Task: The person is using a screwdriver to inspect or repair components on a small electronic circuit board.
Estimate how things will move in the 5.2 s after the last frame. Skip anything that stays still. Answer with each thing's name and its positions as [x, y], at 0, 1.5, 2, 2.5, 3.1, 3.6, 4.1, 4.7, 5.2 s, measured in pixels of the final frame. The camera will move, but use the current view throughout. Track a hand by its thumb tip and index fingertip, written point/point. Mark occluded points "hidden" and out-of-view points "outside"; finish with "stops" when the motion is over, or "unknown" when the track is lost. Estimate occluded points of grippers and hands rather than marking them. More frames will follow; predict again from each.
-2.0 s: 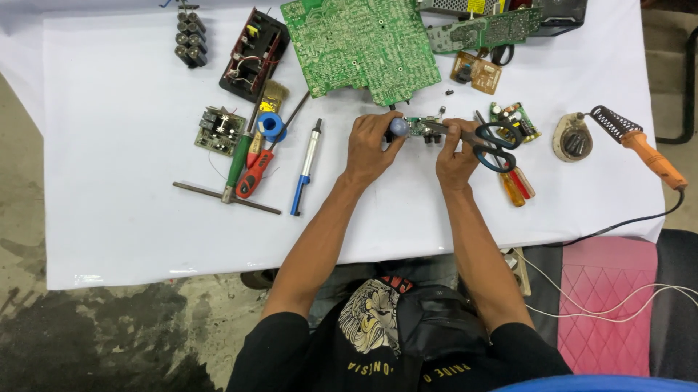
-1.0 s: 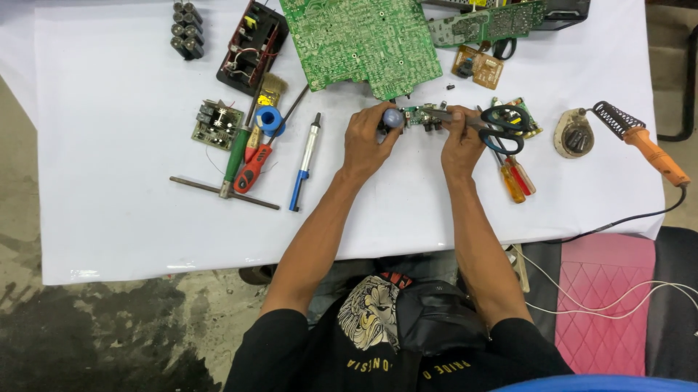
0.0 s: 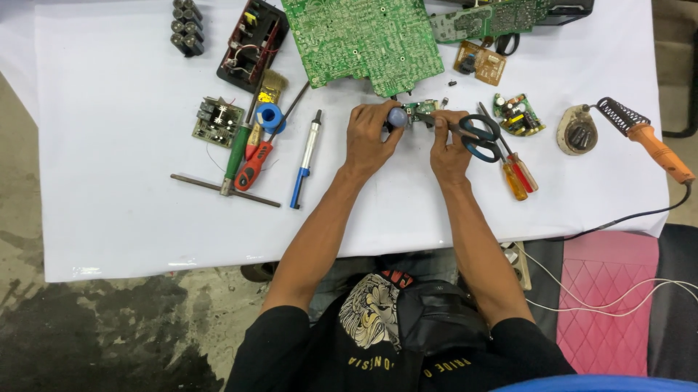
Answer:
black and teal handled scissors: [465, 132] [466, 130] [466, 131] [466, 131] [464, 132] [466, 131] [466, 133] [475, 133] [484, 119]
screwdriver with a round blue-grey handle: [397, 118] [401, 123] [402, 121] [404, 122] [404, 123] [404, 123] [404, 124] [407, 123] [413, 121]
left hand: [401, 124]/[398, 104] [406, 128]/[405, 108] [406, 127]/[406, 106] [408, 128]/[407, 109] [409, 128]/[407, 109] [410, 128]/[407, 110] [410, 129]/[406, 111] [413, 127]/[412, 108] [419, 127]/[419, 107]
right hand: [441, 117]/[435, 117] [443, 115]/[436, 116] [442, 115]/[435, 115] [445, 115]/[439, 117] [441, 115]/[437, 117] [441, 116]/[437, 117] [443, 116]/[436, 117] [456, 117]/[446, 115] [463, 107]/[456, 108]

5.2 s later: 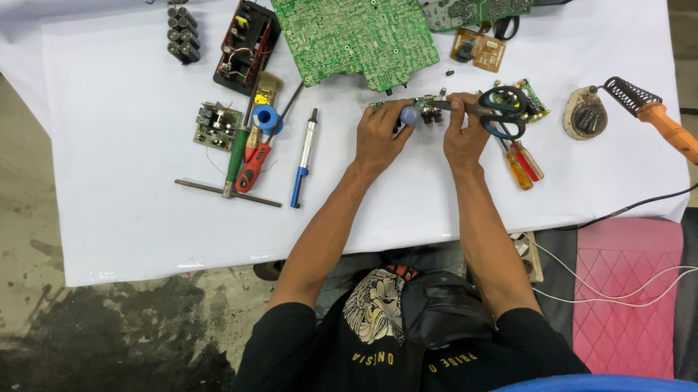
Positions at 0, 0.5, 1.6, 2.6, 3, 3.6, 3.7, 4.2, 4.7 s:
black and teal handled scissors: [480, 110] [482, 107] [474, 111] [456, 121] stops
screwdriver with a round blue-grey handle: [408, 115] [405, 114] [402, 114] [381, 113] [381, 113] [384, 113] stops
left hand: [415, 121]/[412, 101] [412, 117]/[407, 99] [407, 120]/[405, 98] [391, 118]/[386, 99] [389, 117]/[387, 100] [391, 120]/[389, 101] [394, 118]/[392, 101] [402, 112]/[392, 99] [401, 112]/[391, 101]
right hand: [457, 98]/[450, 99] [462, 95]/[452, 96] [452, 96]/[442, 93] [429, 108]/[425, 104] [428, 110]/[424, 105] [433, 107]/[429, 104] stops

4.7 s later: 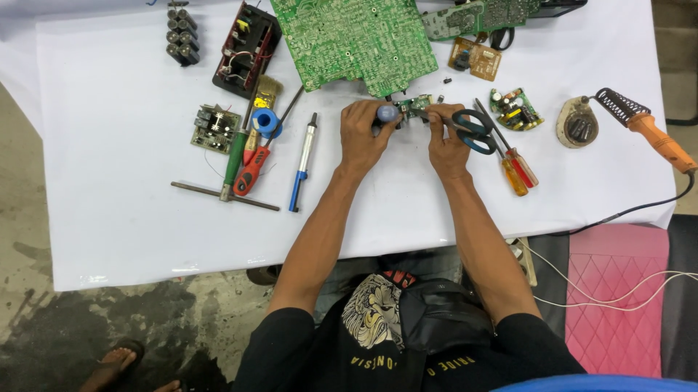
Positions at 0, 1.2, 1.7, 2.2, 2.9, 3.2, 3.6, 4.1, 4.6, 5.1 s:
left hand: [401, 118]/[391, 106] [397, 119]/[389, 106] [398, 120]/[390, 107] [397, 121]/[393, 107] [397, 122]/[394, 107] [396, 121]/[393, 105] [398, 121]/[394, 106] [397, 121]/[394, 106] [399, 120]/[394, 106] [384, 125]/[379, 110]

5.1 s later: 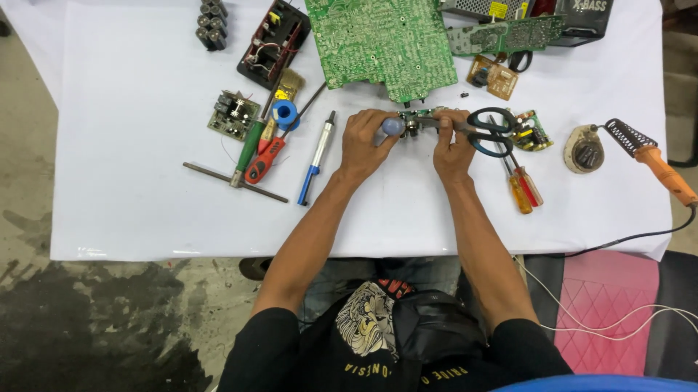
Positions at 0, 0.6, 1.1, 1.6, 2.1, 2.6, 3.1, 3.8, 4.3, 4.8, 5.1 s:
screwdriver with a round blue-grey handle: [392, 127] [392, 126] [391, 124] [390, 124] [388, 122] [389, 122] [386, 121] [387, 123] [405, 118] stops
small narrow green circuit board with knobs: [414, 119] [413, 118] [412, 117] [412, 118] [412, 117] [412, 117] [413, 119] [418, 118] [428, 117] stops
left hand: [399, 132]/[397, 117] [397, 130]/[396, 114] [396, 129]/[396, 113] [398, 131]/[398, 113] [399, 128]/[396, 111] [397, 128]/[396, 111] [399, 127]/[394, 113] [398, 128]/[394, 112] [413, 128]/[409, 110] stops

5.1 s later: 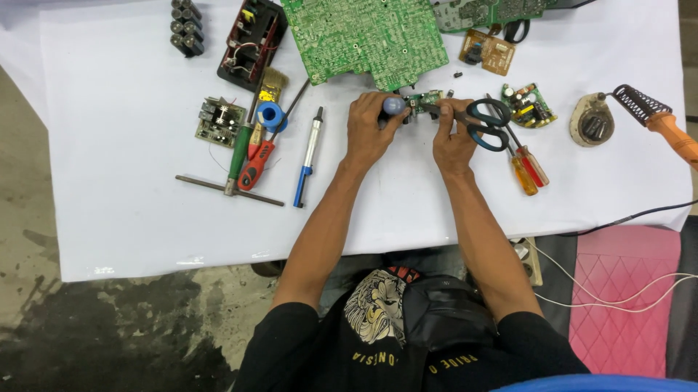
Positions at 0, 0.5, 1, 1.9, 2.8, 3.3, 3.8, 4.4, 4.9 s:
black and teal handled scissors: [467, 119] [465, 119] [467, 119] [468, 122] [462, 124] [464, 123] [487, 126] [489, 117] [483, 108]
screwdriver with a round blue-grey handle: [393, 106] [397, 109] [398, 110] [401, 112] [401, 112] [403, 113] [398, 112] [410, 115] [413, 116]
left hand: [409, 113]/[399, 100] [405, 115]/[401, 99] [406, 116]/[402, 100] [406, 117]/[405, 100] [407, 118]/[404, 103] [409, 118]/[405, 102] [408, 115]/[405, 99] [418, 118]/[415, 104] [419, 119]/[416, 105]
right hand: [448, 103]/[439, 103] [446, 105]/[436, 106] [447, 103]/[438, 103] [447, 107]/[440, 106] [437, 109]/[430, 109] [438, 108]/[433, 109] [471, 108]/[460, 105] [468, 103]/[458, 103] [461, 99]/[452, 99]

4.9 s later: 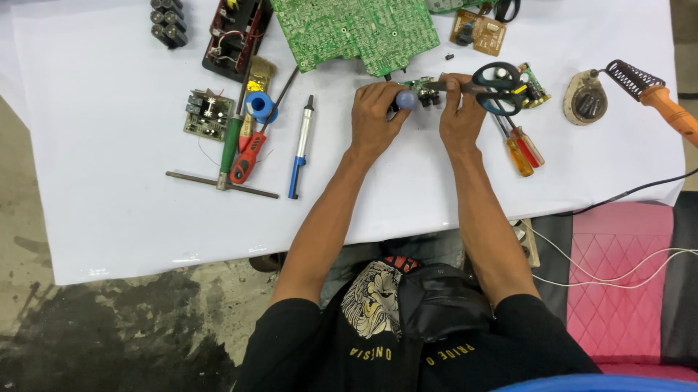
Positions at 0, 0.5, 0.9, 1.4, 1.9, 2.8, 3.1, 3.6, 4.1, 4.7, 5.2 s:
black and teal handled scissors: [476, 88] [479, 87] [471, 98] [477, 92] [470, 103] [461, 103] [465, 102] [497, 80] [480, 64] [466, 92] [459, 92]
screwdriver with a round blue-grey handle: [405, 100] [403, 98] [402, 99] [400, 93] [399, 96] [403, 98] [404, 99] [404, 99] [405, 99] [393, 97] [370, 100]
small narrow green circuit board with knobs: [421, 89] [421, 89] [420, 84] [420, 83] [417, 84] [416, 84] [418, 84] [423, 85] [422, 84] [413, 86] [400, 88]
left hand: [412, 103]/[408, 88] [408, 102]/[406, 88] [408, 100]/[405, 85] [414, 96]/[405, 83] [402, 105]/[403, 82] [407, 102]/[406, 85] [408, 102]/[407, 87] [407, 103]/[408, 85] [408, 102]/[407, 85] [401, 98]/[396, 86] [384, 101]/[375, 88]
right hand: [453, 80]/[444, 81] [448, 80]/[443, 78] [442, 82]/[437, 77] [447, 79]/[440, 77] [436, 90]/[432, 85] [431, 90]/[428, 86] [431, 87]/[429, 88] [465, 72]/[456, 70] [450, 65]/[444, 66] [434, 85]/[427, 84] [428, 84]/[423, 84]

